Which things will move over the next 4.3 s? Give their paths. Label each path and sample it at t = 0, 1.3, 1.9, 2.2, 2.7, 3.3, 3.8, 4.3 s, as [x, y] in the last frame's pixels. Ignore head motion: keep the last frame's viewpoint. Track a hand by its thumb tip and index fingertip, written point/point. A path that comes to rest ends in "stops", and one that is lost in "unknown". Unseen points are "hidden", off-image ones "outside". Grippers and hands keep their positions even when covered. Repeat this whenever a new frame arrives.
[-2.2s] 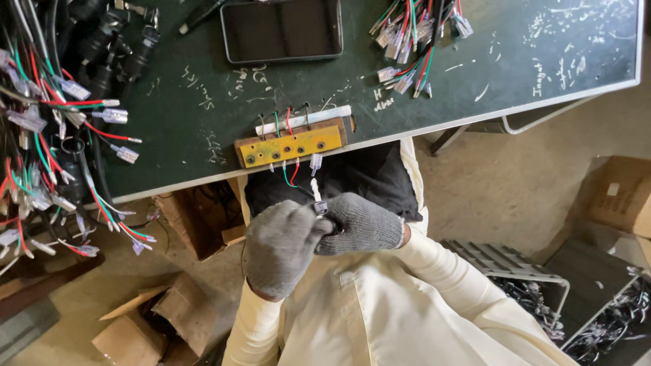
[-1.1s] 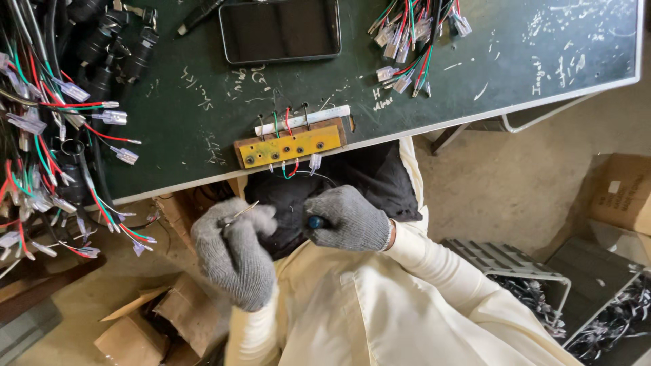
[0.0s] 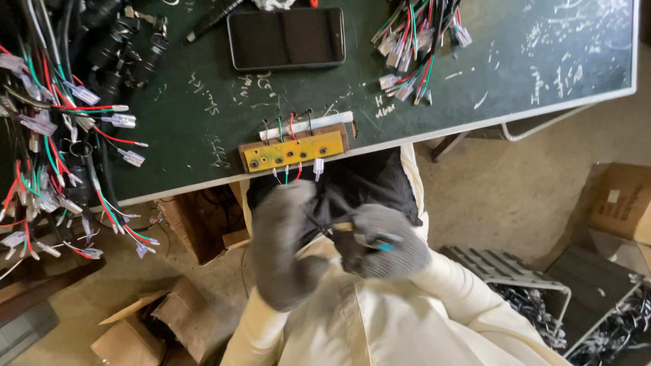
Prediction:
black ignition switch with wire harness: hidden hidden outside outside outside [316, 220] [309, 215] [328, 206]
small keys on a ring: hidden hidden hidden hidden hidden [399, 164] [358, 196] [366, 171]
left hand: [344, 244]/[325, 199] [66, 12]/[3, 12] outside outside outside [284, 216]/[268, 205] [275, 200]/[271, 190] [310, 216]/[301, 202]
right hand: [354, 267]/[357, 256] [390, 128]/[397, 111] [387, 123]/[394, 108] [388, 125]/[394, 109] [402, 129]/[414, 106] [411, 165]/[383, 176] [326, 230]/[321, 227] [332, 195]/[330, 189]

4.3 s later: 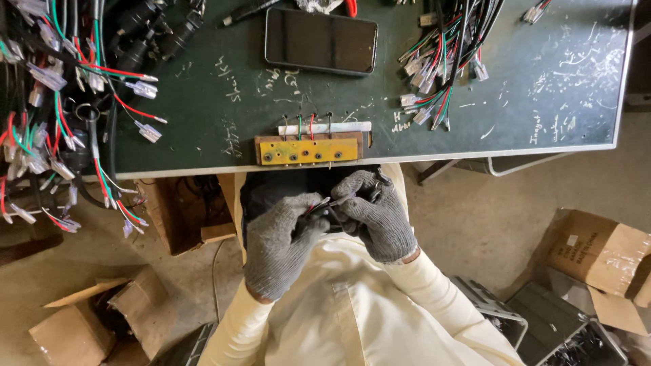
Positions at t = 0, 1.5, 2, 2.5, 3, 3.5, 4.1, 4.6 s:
black ignition switch with wire harness: [338, 210] [345, 214] [343, 215] [343, 215] [334, 212] [330, 209] [329, 198] [329, 197]
small keys on a ring: [379, 183] [380, 199] [380, 200] [380, 200] [369, 188] [361, 194] [360, 181] [359, 181]
left hand: [319, 218]/[314, 203] [318, 215]/[313, 213] [316, 216]/[313, 215] [315, 214]/[312, 214] [309, 210]/[313, 205] [313, 208]/[313, 207] [309, 185]/[305, 186] [311, 179]/[307, 182]
right hand: [344, 201]/[341, 195] [331, 213]/[335, 207] [331, 216]/[334, 207] [329, 215]/[333, 206] [344, 210]/[332, 198] [330, 189]/[321, 193] [329, 176]/[323, 176] [328, 179]/[323, 181]

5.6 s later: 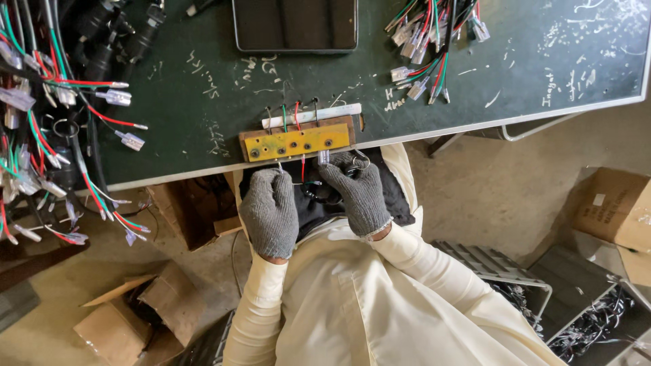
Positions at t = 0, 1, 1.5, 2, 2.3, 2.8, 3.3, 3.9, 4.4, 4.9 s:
black ignition switch with wire harness: [320, 186] [319, 185] [319, 186] [319, 186] [319, 187] [328, 187] [321, 194] [324, 195] [326, 200] [323, 207]
small keys on a ring: [356, 164] [355, 163] [357, 164] [356, 164] [361, 163] [359, 177] [310, 201] [326, 210] [314, 213] [305, 213]
left hand: [284, 174]/[281, 176] [280, 170]/[277, 176] [279, 162]/[275, 167] [297, 179]/[292, 180] [292, 173]/[286, 179] [318, 186]/[301, 183] [333, 211]/[311, 227] [328, 210]/[317, 200] [306, 217]/[301, 213] [304, 221]/[294, 218]
right hand: [323, 166]/[320, 164] [322, 167]/[318, 165] [321, 168]/[316, 169] [324, 169]/[317, 168] [326, 169]/[323, 170] [318, 202]/[314, 171] [321, 213]/[325, 210] [311, 219]/[314, 216] [312, 211]/[312, 198] [310, 216]/[309, 205]

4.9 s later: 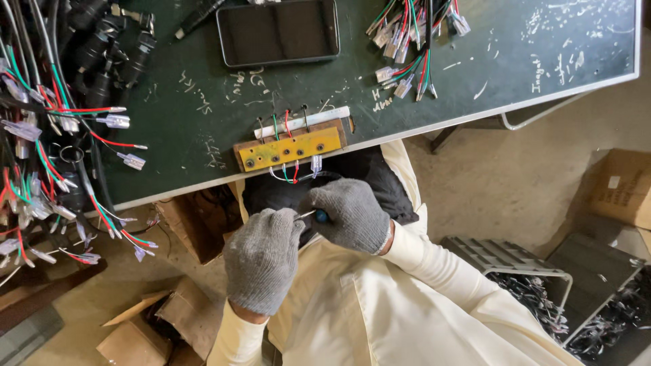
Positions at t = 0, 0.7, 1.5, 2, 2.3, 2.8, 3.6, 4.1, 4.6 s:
black ignition switch with wire harness: [320, 209] [314, 212] [517, 12] hidden hidden hidden hidden hidden hidden
black ignition switch with wire harness: hidden hidden hidden hidden hidden [46, 73] [329, 213] [318, 227] [356, 206]
small keys on a ring: hidden hidden hidden hidden hidden hidden [427, 187] [399, 176] [393, 179]
left hand: [302, 224]/[292, 221] [316, 228]/[305, 228] [403, 174]/[394, 170] [179, 55]/[161, 39] [54, 10]/[28, 18] [141, 130]/[144, 113] [261, 195]/[260, 181] [260, 198]/[233, 180] [338, 221]/[329, 211]
right hand: [309, 219]/[306, 208] [307, 229]/[313, 219] [463, 189]/[503, 103] [396, 175]/[393, 147] [360, 193]/[351, 169] [344, 203]/[341, 155] [377, 188]/[353, 162] [349, 218]/[353, 223] [348, 207]/[344, 194]

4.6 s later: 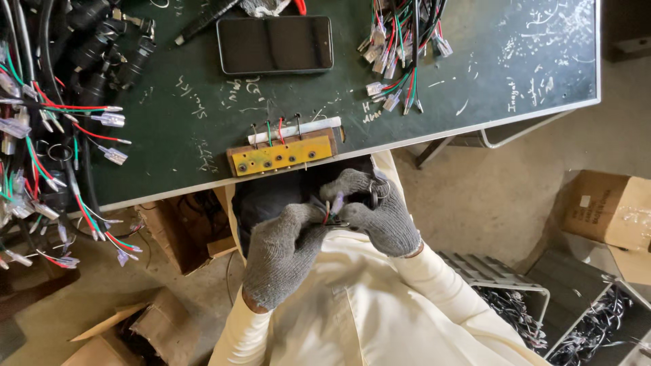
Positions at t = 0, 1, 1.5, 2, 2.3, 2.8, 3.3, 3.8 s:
black ignition switch with wire harness: [344, 211] [322, 222] [337, 210] [338, 210] [339, 209] [334, 212] [319, 217] [319, 205]
small keys on a ring: [379, 186] [359, 182] [353, 195] [354, 191] [359, 187] [356, 188] [342, 183] [342, 179]
left hand: [326, 225]/[318, 215] [286, 203]/[285, 199] [313, 218]/[313, 205] [307, 215]/[303, 215] [304, 214]/[301, 212] [300, 216]/[299, 213] [291, 209]/[291, 204] [294, 205]/[293, 206]
right hand: [336, 212]/[332, 199] [340, 196]/[334, 201] [313, 218]/[313, 202] [315, 214]/[318, 202] [319, 216]/[321, 203] [316, 215]/[316, 204] [323, 204]/[313, 198] [314, 185]/[307, 189]

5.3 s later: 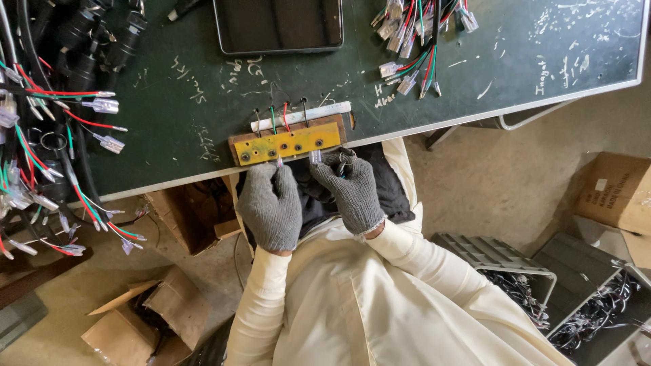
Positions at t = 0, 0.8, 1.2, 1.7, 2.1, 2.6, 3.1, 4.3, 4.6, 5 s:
black ignition switch with wire harness: [317, 183] [320, 180] [314, 181] [314, 183] [315, 181] [325, 186] [320, 197] [302, 214] [324, 203] [317, 209]
small keys on a ring: [345, 159] [345, 157] [345, 157] [345, 158] [344, 156] [357, 161] [318, 201] [263, 213] [299, 209] [302, 218]
left hand: [283, 167]/[278, 170] [301, 162]/[295, 164] [280, 175]/[275, 185] [273, 160]/[267, 174] [298, 167]/[287, 174] [304, 186]/[292, 187] [332, 211]/[312, 214] [279, 201]/[275, 194] [285, 216]/[283, 207] [299, 224]/[287, 233]
right hand: [314, 164]/[310, 165] [312, 163]/[311, 164] [314, 165]/[311, 164] [314, 166]/[312, 166] [314, 163]/[309, 166] [323, 178]/[322, 169] [308, 225]/[311, 215] [301, 222]/[295, 209] [310, 208]/[305, 191] [309, 214]/[302, 196]

